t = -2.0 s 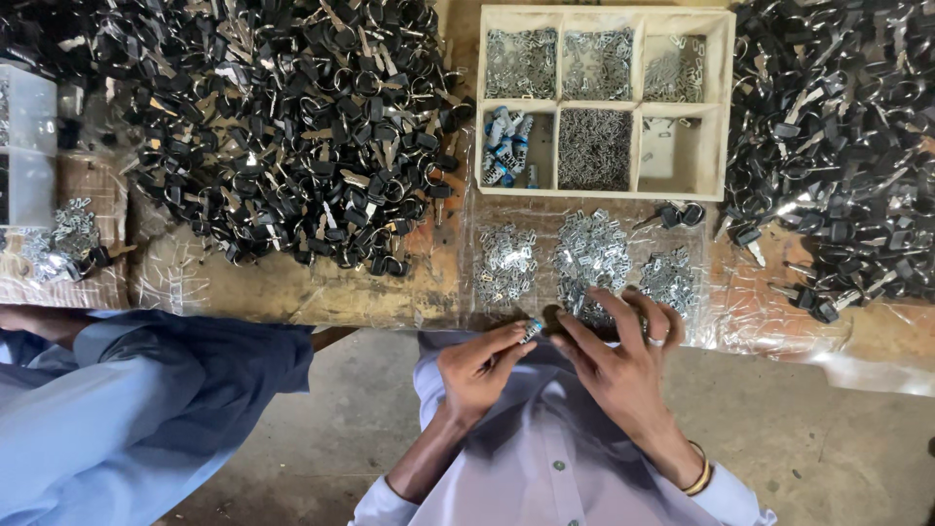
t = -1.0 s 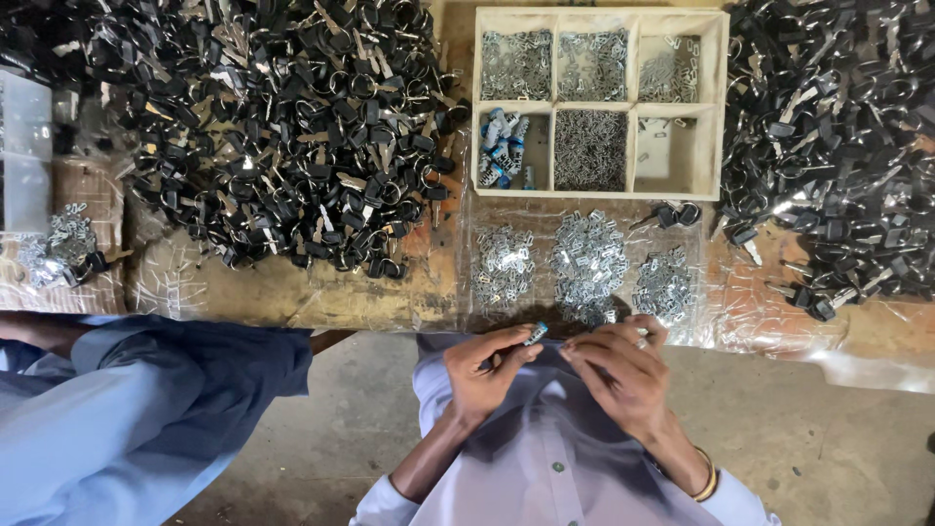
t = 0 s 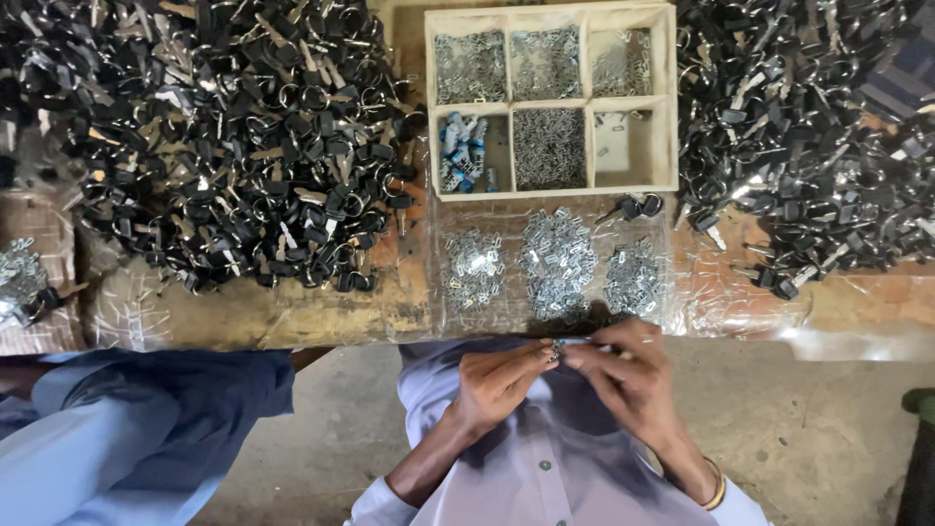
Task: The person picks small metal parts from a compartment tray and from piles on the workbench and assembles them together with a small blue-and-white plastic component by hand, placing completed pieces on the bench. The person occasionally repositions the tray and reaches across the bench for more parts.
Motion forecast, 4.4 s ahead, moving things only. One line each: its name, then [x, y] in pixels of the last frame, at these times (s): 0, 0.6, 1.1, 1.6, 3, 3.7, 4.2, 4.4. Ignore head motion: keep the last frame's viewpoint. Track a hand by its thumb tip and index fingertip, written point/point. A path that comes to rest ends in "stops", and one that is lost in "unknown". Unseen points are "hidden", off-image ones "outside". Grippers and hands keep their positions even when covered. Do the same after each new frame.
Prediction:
blue-tipped metal lock cylinder: [557, 349] [537, 333] [539, 331] [537, 334] [536, 345] hidden hidden hidden
black-headed keys on a ring: [636, 207] [636, 207] [636, 207] [636, 207] [604, 319] hidden hidden hidden
left hand: [544, 361]/[544, 353] [533, 348]/[524, 331] [533, 348]/[522, 328] [522, 348]/[526, 338] [532, 349]/[532, 335] [553, 429]/[541, 386] [520, 343]/[516, 320] [506, 282]/[504, 259]
right hand: [572, 360]/[572, 341] [594, 350]/[618, 315] [589, 352]/[591, 343] [540, 358]/[551, 337] [595, 340]/[588, 317] [730, 266]/[737, 236] [750, 252]/[765, 222] [738, 253]/[752, 232]

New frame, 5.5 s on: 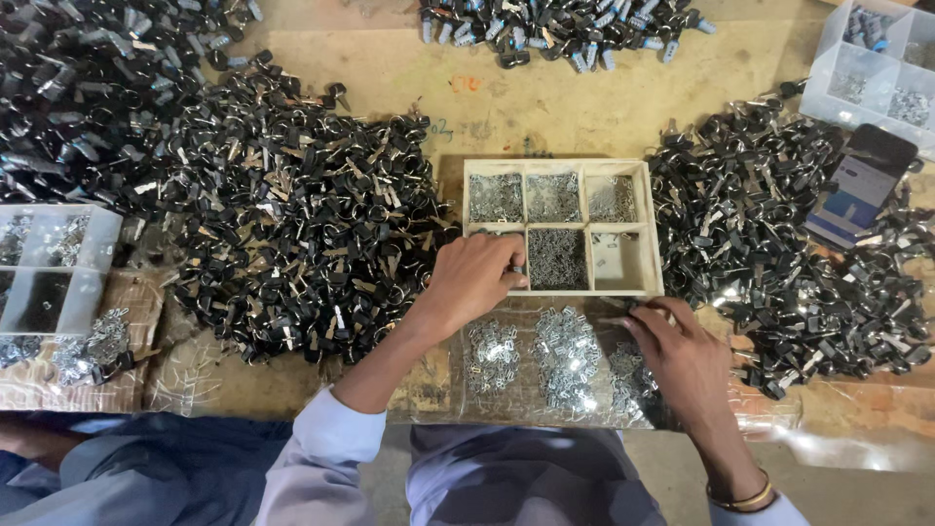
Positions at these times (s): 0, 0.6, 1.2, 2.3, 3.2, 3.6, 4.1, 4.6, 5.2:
blue-tipped metal lock cylinder: [517, 269] [528, 271] [531, 264] [542, 231] [535, 238] [536, 239] [539, 236] [536, 243] [539, 233]
left hand: [521, 283]/[506, 275] [535, 279]/[527, 266] [536, 271]/[531, 250] [536, 243]/[533, 221] [536, 247]/[531, 231] [536, 248]/[531, 233] [535, 249]/[530, 234] [536, 250]/[531, 237] [532, 245]/[529, 229]
right hand: [629, 323]/[638, 312] [571, 276]/[576, 256] [574, 276]/[581, 269] [561, 228]/[556, 226] [550, 240]/[540, 228] [551, 241]/[540, 231] [558, 235]/[556, 220] [548, 245]/[538, 235] [556, 243]/[556, 226]

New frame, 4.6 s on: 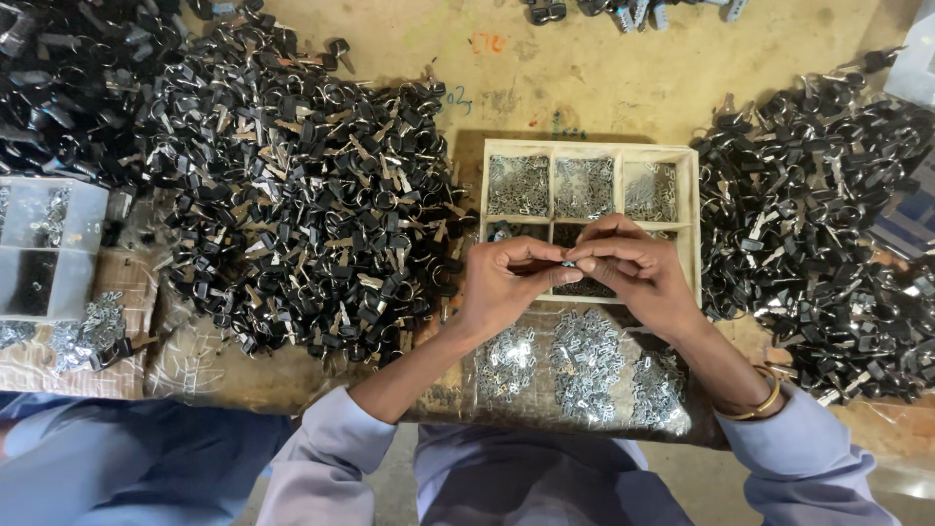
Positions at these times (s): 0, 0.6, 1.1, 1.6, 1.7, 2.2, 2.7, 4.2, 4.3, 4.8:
right hand: [584, 266]/[573, 255] [593, 260]/[594, 241] [598, 249]/[599, 241] [584, 263]/[582, 248] [585, 264]/[581, 249] [595, 258]/[585, 243] [600, 245]/[605, 238] [583, 255]/[586, 246] [584, 257]/[581, 245] [636, 254]/[631, 235]

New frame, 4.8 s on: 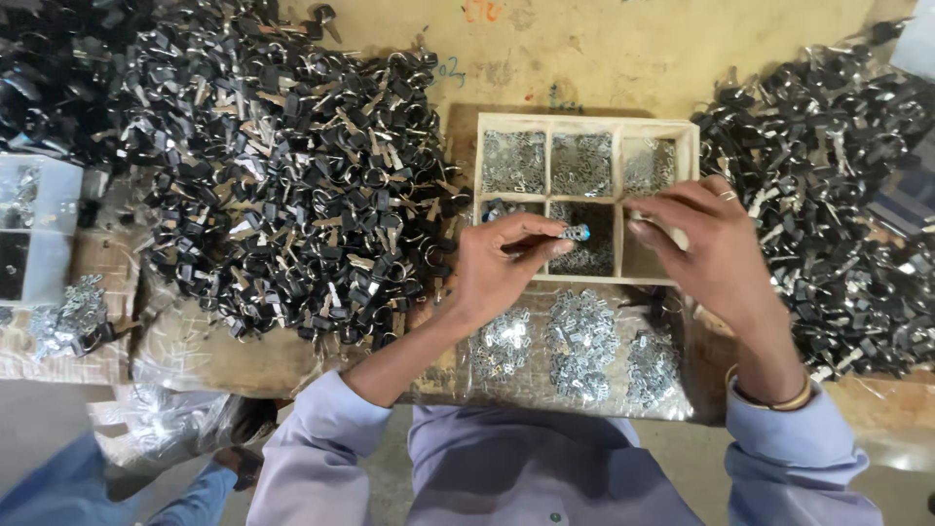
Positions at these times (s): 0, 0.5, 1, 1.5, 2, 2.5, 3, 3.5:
blue-tipped metal lock cylinder: [576, 232] [575, 269] [541, 414] [554, 423] [557, 422] [561, 422] [566, 420] [569, 429]
left hand: [563, 247]/[563, 229] [559, 279]/[556, 265] [532, 426]/[531, 405] [551, 436]/[545, 415] [554, 433]/[547, 414] [558, 434]/[550, 414] [559, 434]/[554, 414] [568, 440]/[563, 423]
right hand: [637, 231]/[632, 211] [655, 352]/[681, 350] [615, 436]/[631, 419] [615, 435]/[627, 411] [621, 433]/[635, 415] [626, 432]/[632, 427] [583, 433]/[590, 420] [605, 435]/[614, 413]

